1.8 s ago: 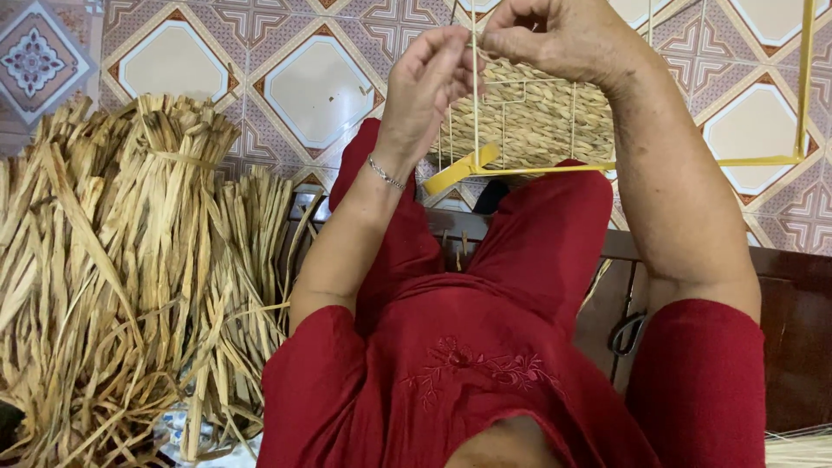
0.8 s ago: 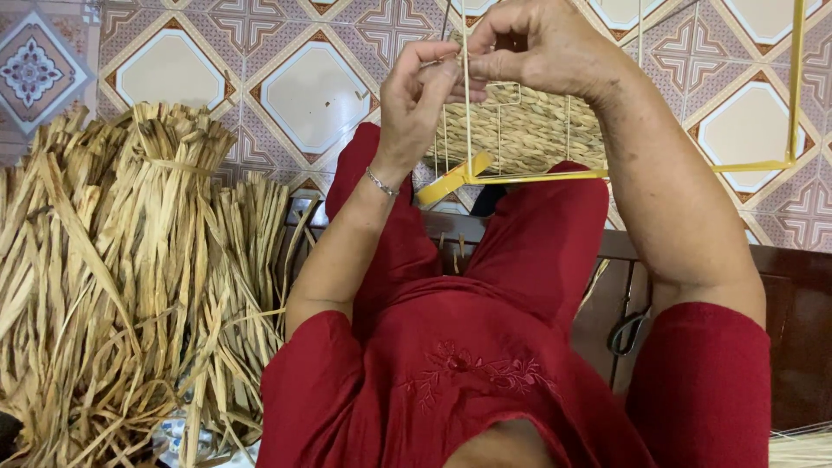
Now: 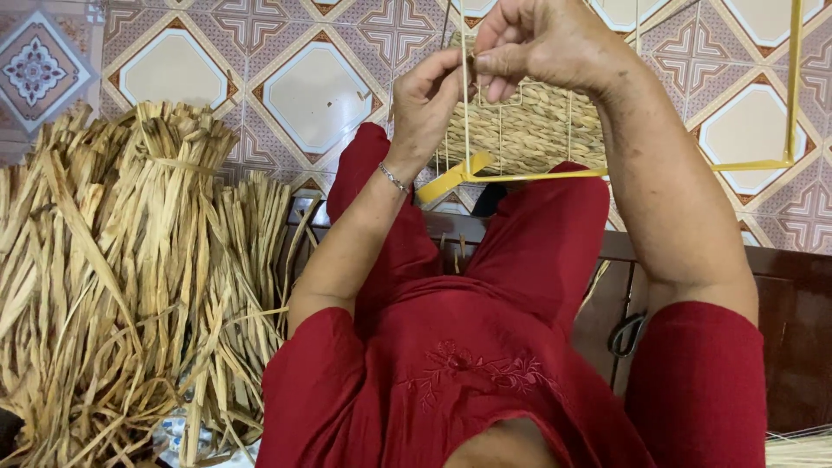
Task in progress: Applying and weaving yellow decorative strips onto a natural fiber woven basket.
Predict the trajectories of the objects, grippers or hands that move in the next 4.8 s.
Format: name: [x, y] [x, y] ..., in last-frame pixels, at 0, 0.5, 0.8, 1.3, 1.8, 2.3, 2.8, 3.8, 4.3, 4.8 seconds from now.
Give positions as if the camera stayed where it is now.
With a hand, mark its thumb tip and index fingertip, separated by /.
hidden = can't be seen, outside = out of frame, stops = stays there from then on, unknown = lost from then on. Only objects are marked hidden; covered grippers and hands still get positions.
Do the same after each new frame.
wire basket frame: [628, 81] [633, 80] [628, 81] [629, 84] [633, 88] [632, 90] [632, 90] [623, 92] [630, 106] [637, 120]
roll of yellow tape: [443, 183] [443, 183] [443, 183] [443, 183] [443, 183] [443, 183] [443, 183] [443, 183] [457, 156] [476, 148]
left hand: [465, 69]/[473, 54] [475, 65]/[478, 74] [469, 71]/[475, 78] [457, 68]/[461, 77] [469, 63]/[470, 65] [474, 71]/[481, 57] [456, 75]/[465, 56] [444, 62]/[449, 53] [461, 167]/[463, 123] [463, 155]/[471, 137]
right hand: [483, 61]/[482, 56] [486, 63]/[480, 53] [478, 72]/[478, 60] [492, 52]/[495, 58] [487, 73]/[488, 72] [480, 71]/[485, 65] [476, 75]/[484, 59] [483, 51]/[487, 51] unknown

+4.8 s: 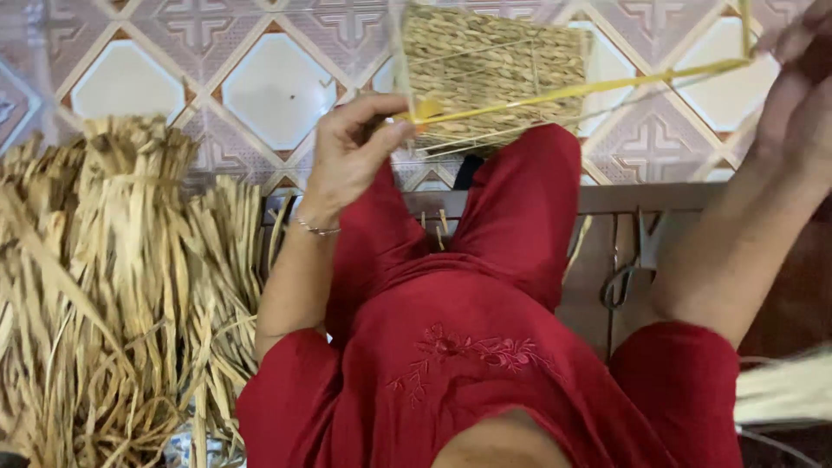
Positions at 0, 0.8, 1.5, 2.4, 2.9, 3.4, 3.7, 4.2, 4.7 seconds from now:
wire basket frame: [578, 58] [466, 61] [523, 94] [538, 51] [530, 50] [524, 49] [522, 49] [527, 64] [530, 51]
roll of yellow tape: [413, 117] [413, 99] [408, 107] [401, 150] [470, 49] [653, 44] [641, 73] [560, 74] [379, 71]
small thin wire tie: hidden [640, 215] hidden hidden hidden [622, 243] stops
left hand: [404, 127]/[410, 105] [407, 70]/[401, 63] [419, 87]/[419, 79] [393, 127]/[397, 123] [438, 79]/[454, 72] [639, 25]/[643, 34] [619, 70]/[631, 63] [563, 64]/[548, 75] [361, 46]/[362, 59]
right hand: outside/[813, 69] [650, 233]/[653, 232] [586, 134]/[590, 126] [424, 96]/[445, 100] unknown

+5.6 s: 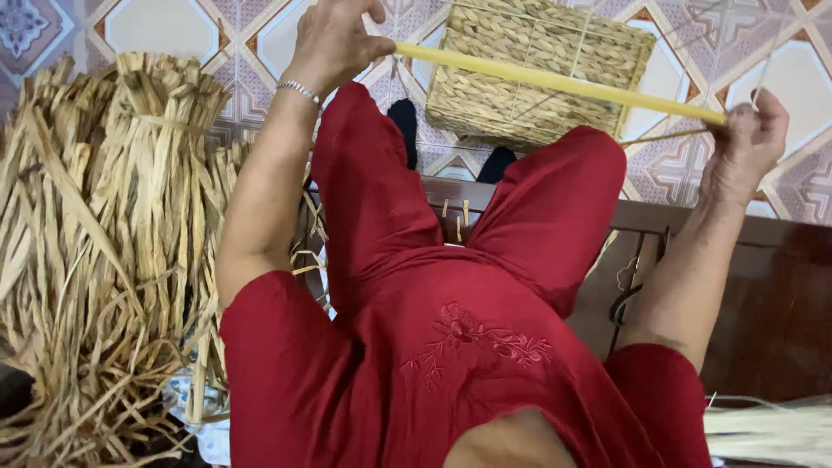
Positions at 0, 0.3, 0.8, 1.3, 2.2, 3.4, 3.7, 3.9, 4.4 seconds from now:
wire basket frame: [559, 72] [559, 77] [564, 86] [569, 84] [602, 72] [574, 53] [591, 35] [595, 39] [592, 28]
roll of yellow tape: [370, 47] [382, 52] hidden hidden [425, 93] [663, 49] [760, 30] [681, 26] outside
left hand: [393, 53]/[375, 41] [395, 54]/[397, 51] [397, 61]/[385, 60] [421, 92]/[412, 86] [435, 98]/[425, 69] unknown
right hand: [736, 107]/[760, 90] [717, 118]/[735, 93] [631, 116]/[644, 117] unknown

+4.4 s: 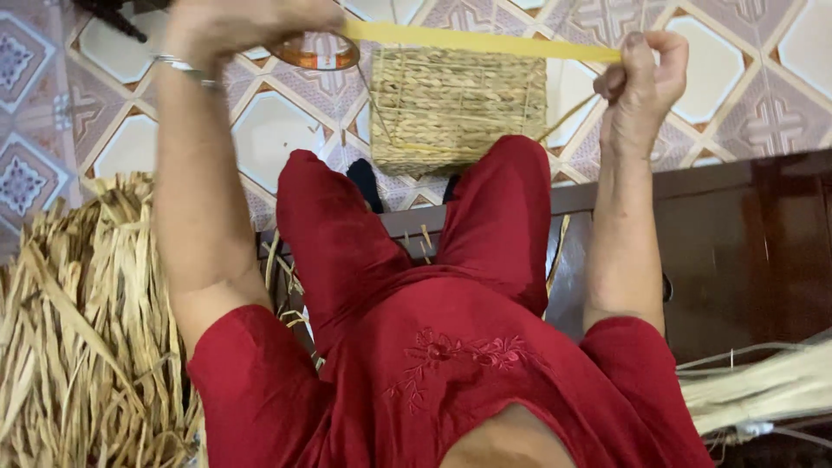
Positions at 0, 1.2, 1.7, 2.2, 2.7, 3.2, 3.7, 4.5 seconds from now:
wire basket frame: [474, 72] hidden [504, 43] [506, 51] [500, 62] [502, 60] [498, 64] [504, 69]
right hand: [635, 38]/[646, 42] [655, 72]/[657, 58] [388, 41]/[384, 22] [390, 52]/[385, 36] [383, 92]/[376, 81] [385, 103]/[373, 90] [392, 91]/[385, 77] [384, 94]/[385, 92]

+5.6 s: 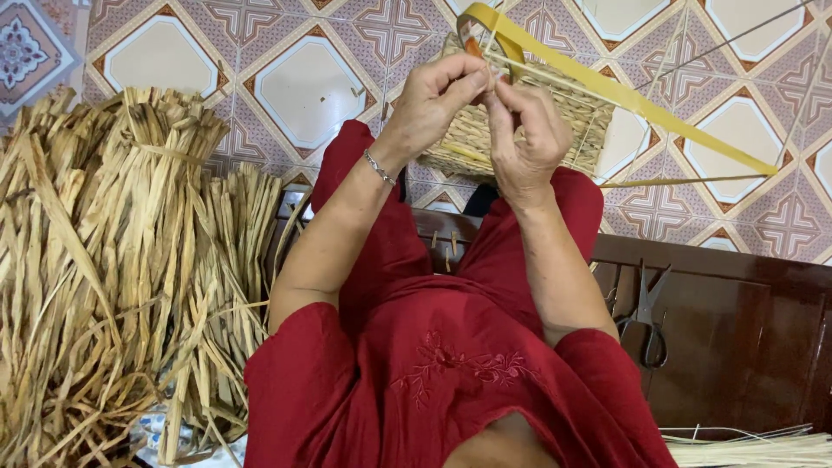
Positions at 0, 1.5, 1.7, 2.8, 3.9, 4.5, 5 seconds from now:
left hand: [481, 78]/[493, 82] [475, 71]/[484, 61] [474, 71]/[475, 56] [485, 67]/[488, 68] [471, 45]/[477, 42] [475, 50]/[480, 49] [481, 73]/[490, 48]
right hand: [492, 92]/[499, 86] [488, 85]/[493, 76] [486, 82]/[492, 78] [477, 106]/[477, 81] [510, 71]/[504, 73] [487, 93]/[491, 83] [497, 87]/[496, 87]

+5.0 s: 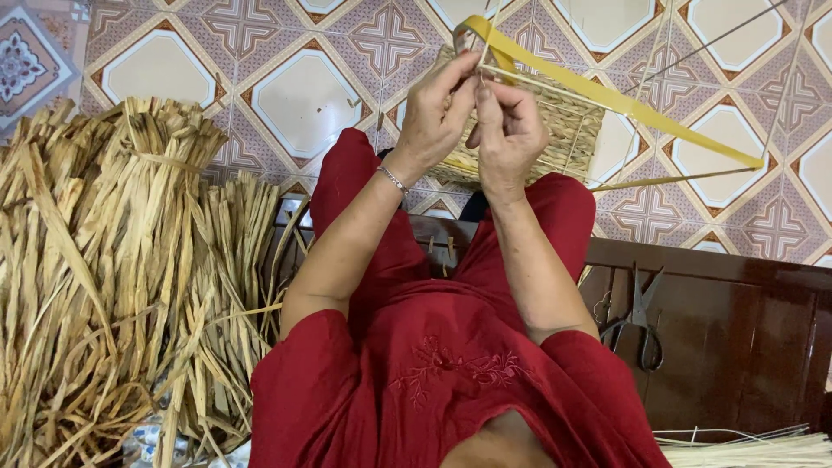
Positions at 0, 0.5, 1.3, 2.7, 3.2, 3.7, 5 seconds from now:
wire basket frame: [618, 101] [610, 99] [611, 102] [593, 119] [594, 117] [585, 117] [615, 122]
roll of yellow tape: [484, 49] [484, 49] [484, 49] [523, 49] [534, 44] [516, 54] [530, 90]
left hand: [471, 79]/[478, 54] [464, 71]/[476, 55] [454, 72]/[466, 63] [470, 11]/outside [497, 20]/[493, 8] [478, 5]/[468, 15] [499, 66]/[489, 63]
right hand: [486, 92]/[485, 93] [485, 98]/[490, 78] [489, 109]/[486, 96] [671, 293]/[689, 285] [741, 124]/[712, 125] [757, 134]/[725, 121] [622, 114]/[644, 126]

